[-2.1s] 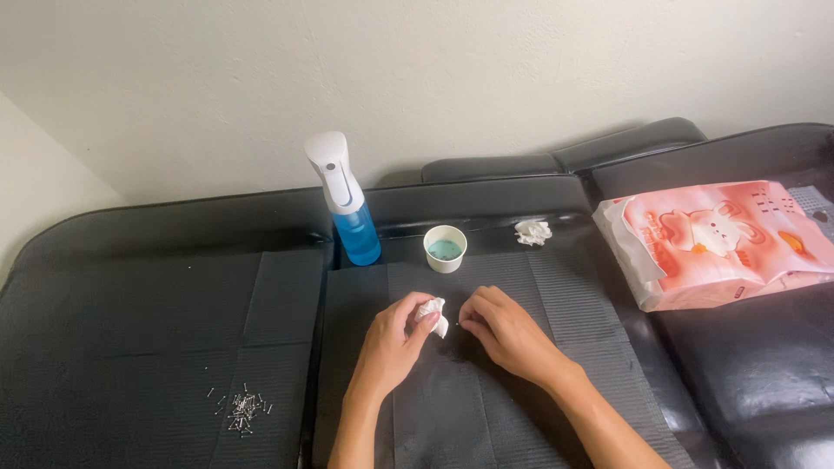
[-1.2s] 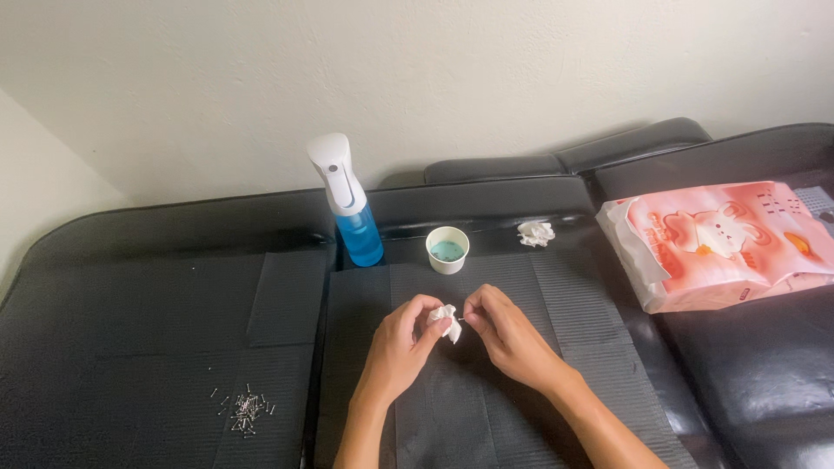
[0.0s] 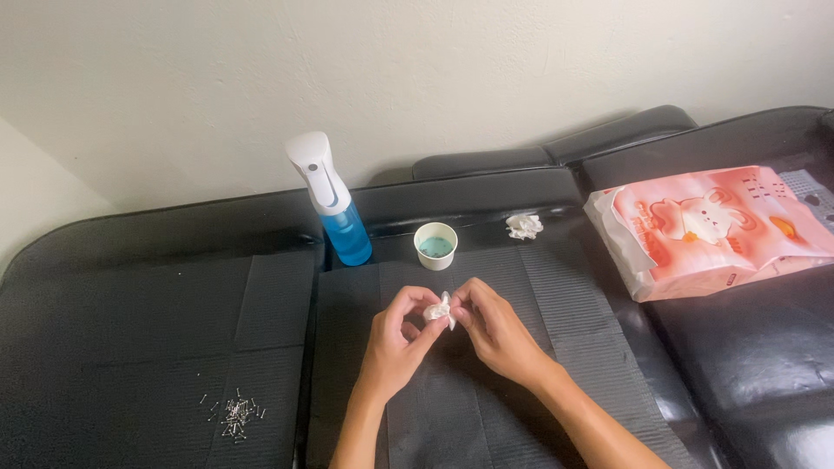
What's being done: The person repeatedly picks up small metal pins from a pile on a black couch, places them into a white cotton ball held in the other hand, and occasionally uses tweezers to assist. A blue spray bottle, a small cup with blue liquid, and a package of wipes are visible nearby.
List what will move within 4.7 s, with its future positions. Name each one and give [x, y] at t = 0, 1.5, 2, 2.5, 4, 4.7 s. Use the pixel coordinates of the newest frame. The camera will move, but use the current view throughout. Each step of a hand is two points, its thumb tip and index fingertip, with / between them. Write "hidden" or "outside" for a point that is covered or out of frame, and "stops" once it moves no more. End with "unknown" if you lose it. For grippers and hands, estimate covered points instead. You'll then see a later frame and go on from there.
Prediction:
left hand: [445, 318]/[437, 306] [446, 319]/[451, 307] [436, 318]/[425, 296] [434, 314]/[420, 297] [438, 317]/[432, 299] [438, 321]/[425, 294]

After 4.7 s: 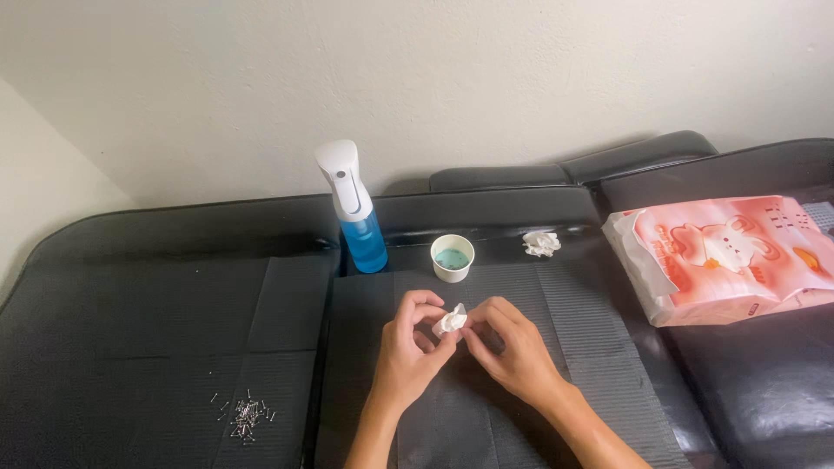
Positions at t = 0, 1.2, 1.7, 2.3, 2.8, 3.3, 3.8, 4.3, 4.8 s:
left hand: [454, 334]/[441, 306] [463, 336]/[455, 319] [450, 324]/[427, 313] [455, 330]/[430, 318] [455, 329]/[427, 319] [454, 331]/[428, 322] [453, 328]/[429, 321] [454, 328]/[433, 320] [462, 335]/[448, 314]

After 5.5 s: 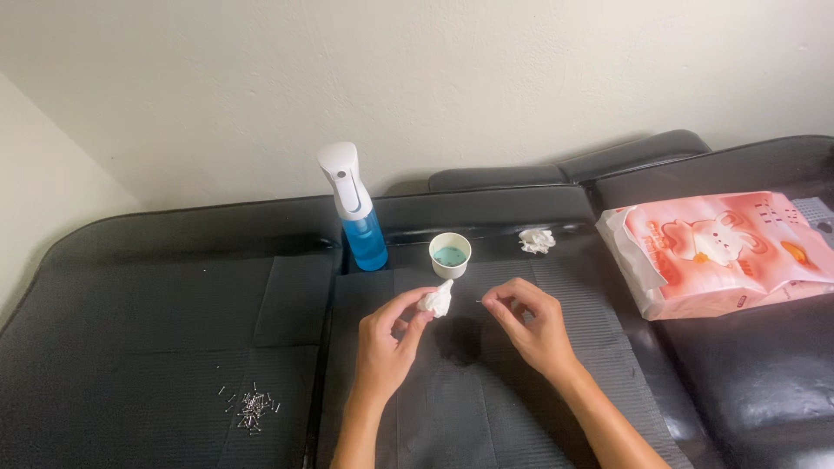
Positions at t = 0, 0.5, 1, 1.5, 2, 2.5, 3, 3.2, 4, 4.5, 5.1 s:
crumpled white tissue wad: [438, 300] [370, 300] [179, 402] [165, 420] [384, 331] [403, 292] [402, 299] [405, 300] stops
metal tweezers: hidden [526, 336] [526, 336] [526, 336] [515, 327] [505, 318] [453, 224] [450, 223] [446, 230] [467, 295] [508, 303]
small metal pin: [480, 302] [397, 345] [307, 391] hidden hidden hidden hidden hidden hidden hidden hidden
small metal pin: hidden hidden hidden hidden hidden hidden hidden hidden hidden [460, 319] [460, 339]
left hand: [431, 314]/[436, 292] [355, 314]/[362, 297] [168, 423]/[176, 394] [150, 443]/[159, 416] [373, 340]/[382, 326] [394, 301]/[397, 286] [392, 304]/[398, 294] [395, 306]/[400, 296] stops
right hand: [491, 299]/[490, 307] [487, 297]/[493, 304] [315, 380]/[317, 386] [257, 414]/[260, 412] [474, 324]/[477, 333] [509, 329]/[522, 329] [458, 224]/[464, 199] [451, 226]/[445, 227] [454, 233]/[449, 233] [478, 293]/[474, 295] [522, 319]/[511, 313]

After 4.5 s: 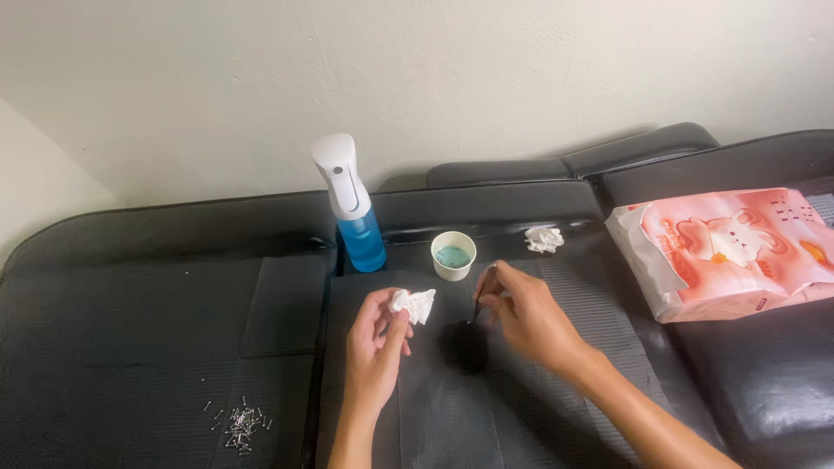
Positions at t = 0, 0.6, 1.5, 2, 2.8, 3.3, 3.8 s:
crumpled white tissue wad: [413, 305] [415, 307] [420, 313] [420, 314] [421, 314] [422, 314] [454, 329]
metal tweezers: [478, 300] [518, 307] hidden hidden hidden hidden hidden
small metal pin: [470, 326] [470, 346] [470, 346] [470, 346] [470, 346] [469, 345] hidden
left hand: [403, 312]/[407, 300] [406, 314]/[411, 302] [411, 319]/[416, 306] [411, 320]/[415, 306] [411, 320]/[415, 307] [413, 321]/[417, 307] [457, 342]/[458, 323]
right hand: [489, 298]/[486, 300] [534, 324]/[521, 317] [481, 328]/[474, 333] [481, 329]/[476, 333] [477, 338]/[478, 340] [474, 345]/[475, 348] [468, 338]/[466, 338]

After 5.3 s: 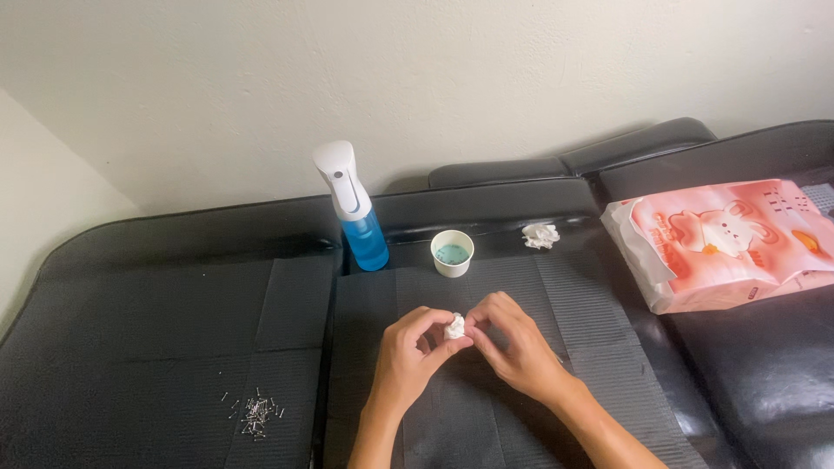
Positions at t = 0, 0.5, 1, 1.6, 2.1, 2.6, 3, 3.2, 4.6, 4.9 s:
left hand: [471, 343]/[457, 331] [469, 344]/[455, 331] [470, 343]/[456, 332] [465, 338]/[448, 326] [455, 327]/[448, 304] [471, 340]/[463, 323] [468, 337]/[463, 335] [469, 339]/[458, 334] [470, 337]/[456, 336] [468, 339]/[455, 328]
right hand: [466, 331]/[466, 333] [469, 328]/[470, 331] [467, 330]/[469, 333] [478, 321]/[478, 328] [486, 310]/[477, 294] [471, 328]/[465, 328] [466, 335]/[463, 328] [469, 334]/[466, 328] [472, 332]/[471, 335] [473, 329]/[478, 330]

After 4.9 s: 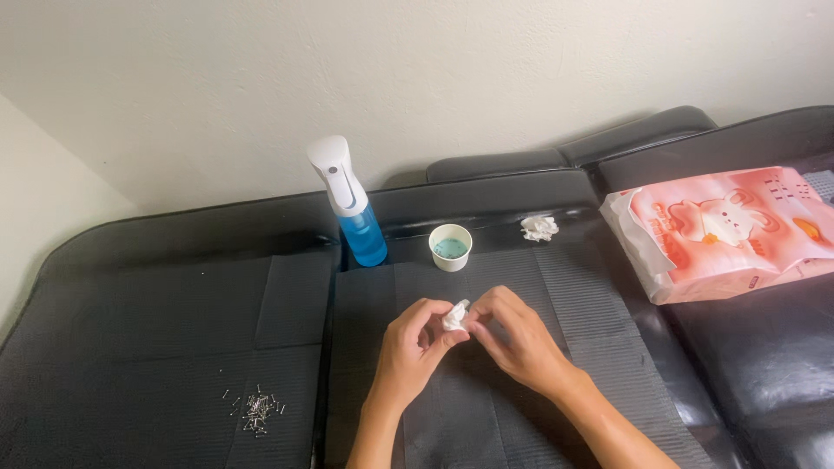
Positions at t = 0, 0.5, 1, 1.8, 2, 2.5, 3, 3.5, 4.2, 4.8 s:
left hand: [467, 332]/[454, 321] [467, 331]/[457, 323] [470, 334]/[459, 322] [470, 334]/[463, 315] [471, 334]/[462, 317] [456, 319]/[449, 317] [458, 320]/[451, 317] [465, 325]/[456, 321] stops
right hand: [472, 322]/[477, 323] [470, 324]/[472, 326] [475, 316]/[479, 319] [476, 313]/[480, 318] [475, 314]/[479, 318] [476, 316]/[480, 321] [487, 302]/[474, 306] [474, 315]/[471, 319] [467, 320]/[466, 319] [468, 323]/[469, 324]

